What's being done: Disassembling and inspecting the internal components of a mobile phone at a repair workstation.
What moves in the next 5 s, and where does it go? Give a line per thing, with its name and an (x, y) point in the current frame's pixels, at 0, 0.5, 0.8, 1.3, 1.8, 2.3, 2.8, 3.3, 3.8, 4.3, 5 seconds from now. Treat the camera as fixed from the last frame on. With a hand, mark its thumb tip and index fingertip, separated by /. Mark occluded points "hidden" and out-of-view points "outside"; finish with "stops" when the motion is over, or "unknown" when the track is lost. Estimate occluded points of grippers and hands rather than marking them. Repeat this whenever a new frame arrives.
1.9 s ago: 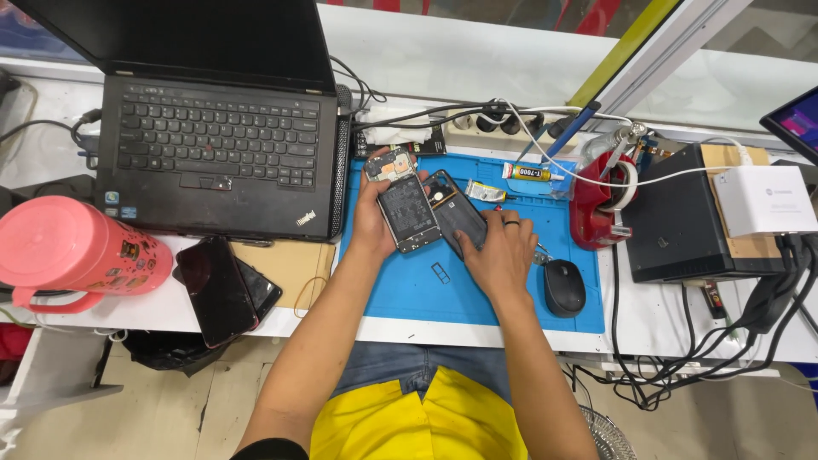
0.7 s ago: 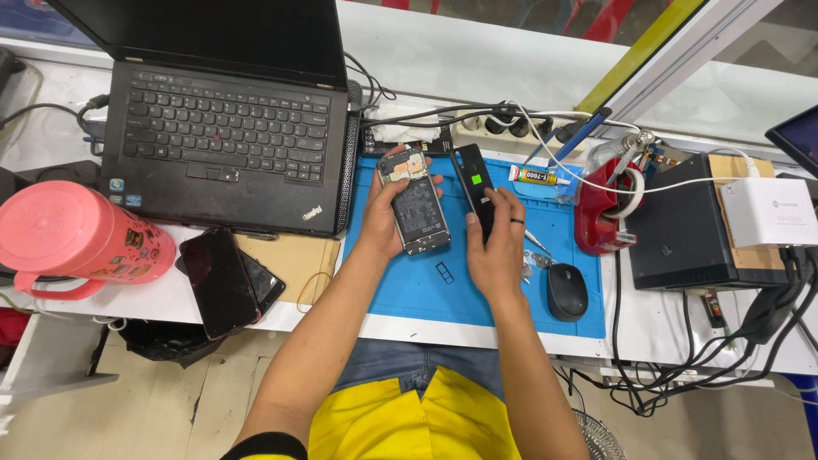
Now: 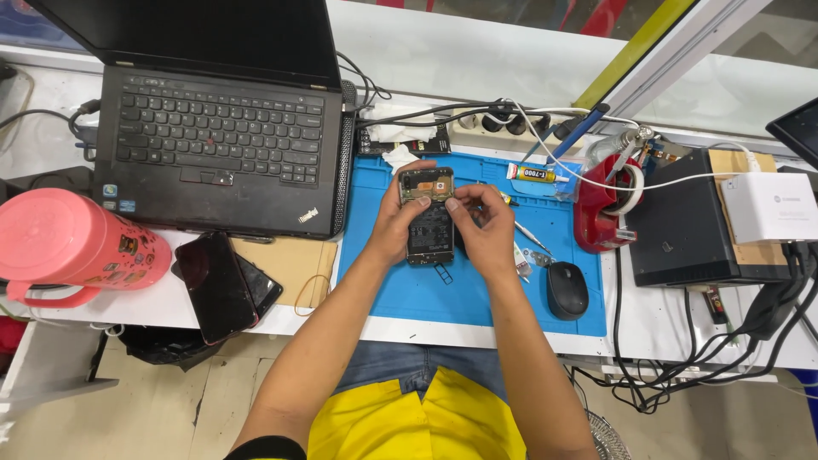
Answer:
left hand: (426, 195)/(429, 161) (435, 199)/(439, 165) (435, 197)/(438, 164) (432, 194)/(438, 161) (431, 193)/(439, 160) (435, 195)/(442, 162) (435, 196)/(441, 163) (439, 204)/(449, 166) (428, 202)/(442, 159) stops

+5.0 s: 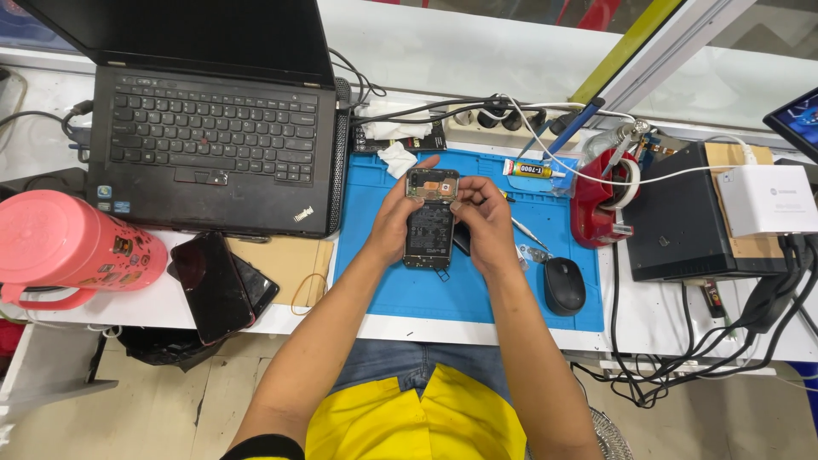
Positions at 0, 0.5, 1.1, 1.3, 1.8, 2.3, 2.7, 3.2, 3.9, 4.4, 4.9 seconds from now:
smartphone body: (431, 217) (430, 219) (430, 209) (428, 206) (409, 192) (410, 191) (409, 190) (409, 194) (416, 196) (439, 224) (448, 239)
black phone back cover with green sticker: (461, 236) (461, 236) (461, 236) (461, 236) (454, 214) (481, 178) (405, 187) (405, 193) (410, 197) (436, 225) (448, 238)
left hand: (420, 200)/(434, 155) (420, 201)/(431, 157) (418, 206)/(421, 160) (418, 205)/(421, 156) (375, 176)/(386, 136) (378, 174)/(390, 136) (380, 172)/(392, 141) (385, 175)/(392, 139) (393, 170)/(409, 150) (429, 192)/(444, 187) (445, 209)/(462, 214)
right hand: (452, 203)/(458, 185) (452, 195)/(456, 185) (447, 184)/(452, 173) (454, 180)/(455, 170) (447, 246)/(471, 206) (473, 215)/(508, 183) (401, 220)/(428, 182) (395, 226)/(420, 190) (429, 226)/(425, 232) (453, 176)/(450, 176) (446, 185)/(445, 190)

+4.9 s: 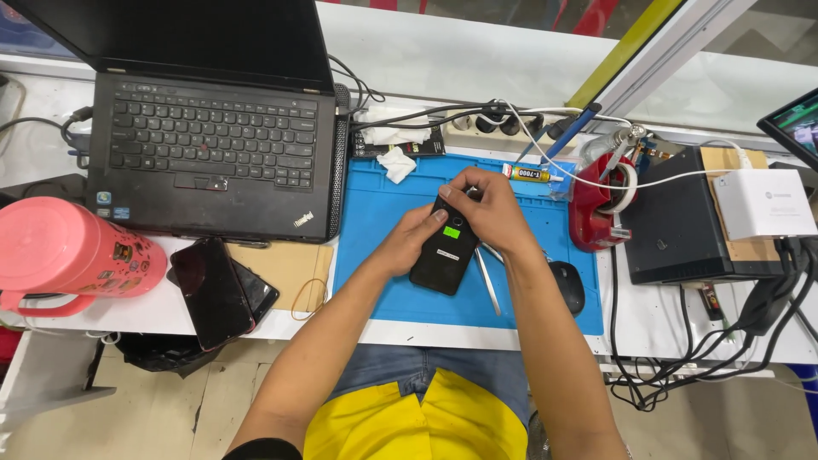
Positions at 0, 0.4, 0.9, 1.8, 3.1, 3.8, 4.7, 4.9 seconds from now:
smartphone body: (447, 243) (441, 231) (425, 209) (415, 196) (421, 186) (427, 191) (414, 183) (412, 185)
black phone back cover with green sticker: (447, 243) (441, 231) (425, 209) (415, 196) (424, 185) (428, 190) (415, 182) (414, 184)
left hand: (444, 212)/(461, 218) (437, 202)/(459, 200) (410, 182)/(426, 171) (392, 173)/(406, 155) (426, 195)/(401, 155) (429, 196)/(405, 157) (389, 175)/(384, 155) (393, 176)/(387, 156)
right hand: (444, 189)/(444, 193) (455, 180)/(449, 197) (451, 199)/(443, 200) (427, 239)/(422, 244) (440, 207)/(441, 207) (442, 205)/(436, 195) (453, 207)/(453, 205) (442, 210)/(443, 204)

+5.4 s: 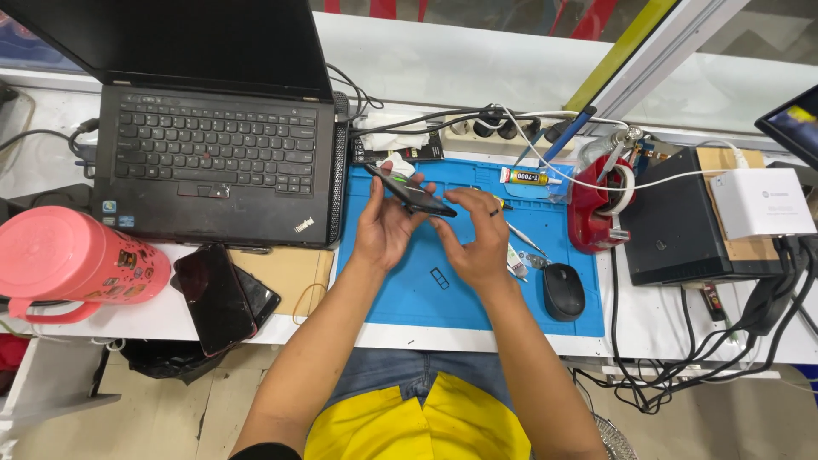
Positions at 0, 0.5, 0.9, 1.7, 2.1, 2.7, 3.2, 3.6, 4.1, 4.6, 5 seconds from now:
smartphone body: (410, 192) (418, 200) (407, 202) (423, 221) (422, 246) (421, 211) (416, 209) (426, 213) (439, 223) stops
black phone back cover with green sticker: (413, 190) (417, 200) (405, 203) (421, 223) (420, 245) hidden hidden hidden hidden hidden hidden
left hand: (377, 179)/(390, 164) (416, 204)/(411, 172) (417, 212)/(412, 193) (432, 229)/(431, 211) (429, 226)/(447, 207) (420, 213)/(411, 191) (430, 217)/(416, 211) (443, 228)/(431, 217) (444, 229)/(438, 224) (448, 227)/(449, 229) (448, 225)/(453, 223)
right hand: (437, 212)/(446, 197) (447, 237)/(431, 220) (431, 223)/(431, 224) (440, 207)/(435, 220) (445, 227)/(438, 219) (447, 225)/(448, 222) (435, 217)/(436, 215) (434, 211)/(435, 208) (441, 206)/(435, 197) (439, 208)/(438, 192) (455, 213)/(455, 212)

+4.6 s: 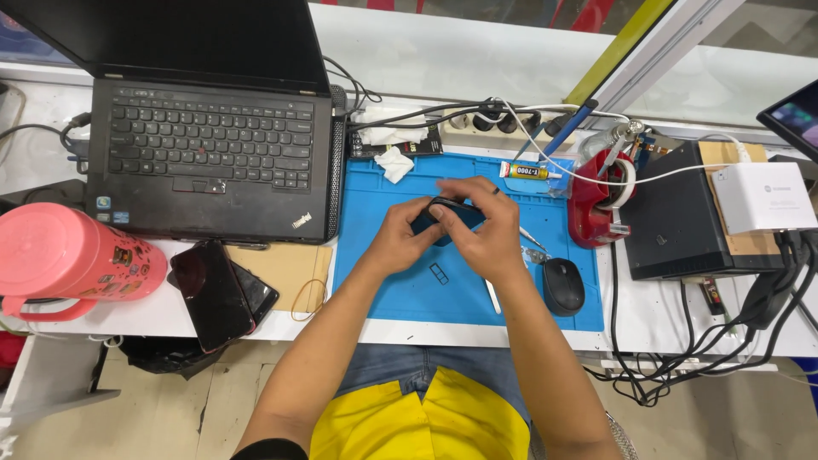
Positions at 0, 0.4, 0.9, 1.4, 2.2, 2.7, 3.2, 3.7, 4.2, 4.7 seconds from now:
smartphone body: (445, 217) (442, 218) (448, 218) (449, 214) (441, 217) (447, 219) (446, 219) (447, 217) (456, 202) (445, 215)
left hand: (446, 224)/(448, 225) (447, 221)/(452, 219) (450, 223)/(452, 223) (446, 214)/(451, 212) (434, 207)/(447, 204) (433, 207)/(449, 208) (432, 210)/(448, 210) (446, 219)/(448, 211) (413, 194)/(416, 184) (433, 208)/(441, 203)
right hand: (438, 204)/(437, 188) (454, 209)/(454, 208) (455, 211)/(463, 211) (460, 215)/(461, 202) (465, 215)/(457, 205) (470, 219)/(461, 208) (464, 220)/(461, 209) (461, 213)/(455, 207) (495, 201)/(490, 194) (462, 216)/(458, 210)

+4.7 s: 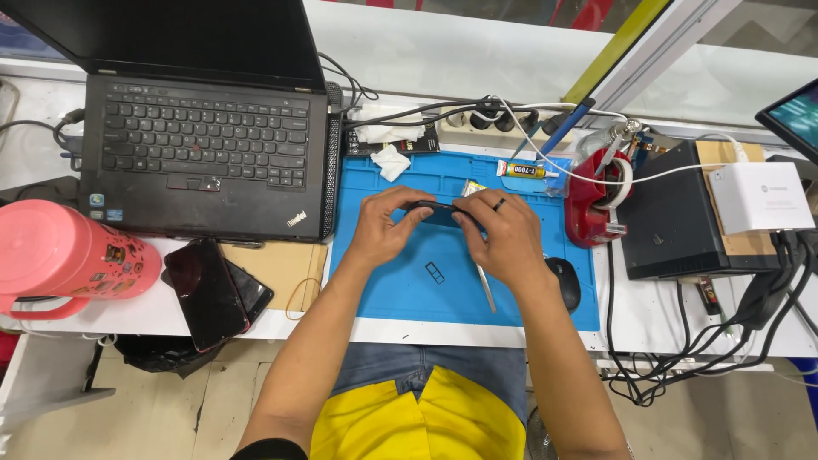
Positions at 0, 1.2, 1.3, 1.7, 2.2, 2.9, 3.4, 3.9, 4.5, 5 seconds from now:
smartphone body: (441, 212) (441, 220) (441, 225) (445, 206) (386, 179) (453, 210) (410, 180) (413, 194) stops
black SIM tray: (435, 272) (435, 272) (435, 272) (435, 272) hidden hidden (474, 210) (463, 210) (451, 218) hidden
left hand: (429, 205)/(437, 200) (424, 201)/(431, 199) (431, 206)/(438, 204) (435, 206)/(446, 202) (393, 182)/(387, 178) (442, 226)/(438, 184) (401, 181)/(387, 166) (401, 188)/(393, 177) (398, 188)/(389, 174) (398, 185)/(390, 160)
right hand: (458, 213)/(454, 208) (458, 201)/(457, 181) (451, 206)/(450, 181) (473, 186)/(474, 169) (435, 274)/(437, 265) (487, 208)/(488, 201) (486, 207)/(485, 204) (474, 212)/(479, 211) (456, 220)/(457, 221) (453, 229)/(466, 211)

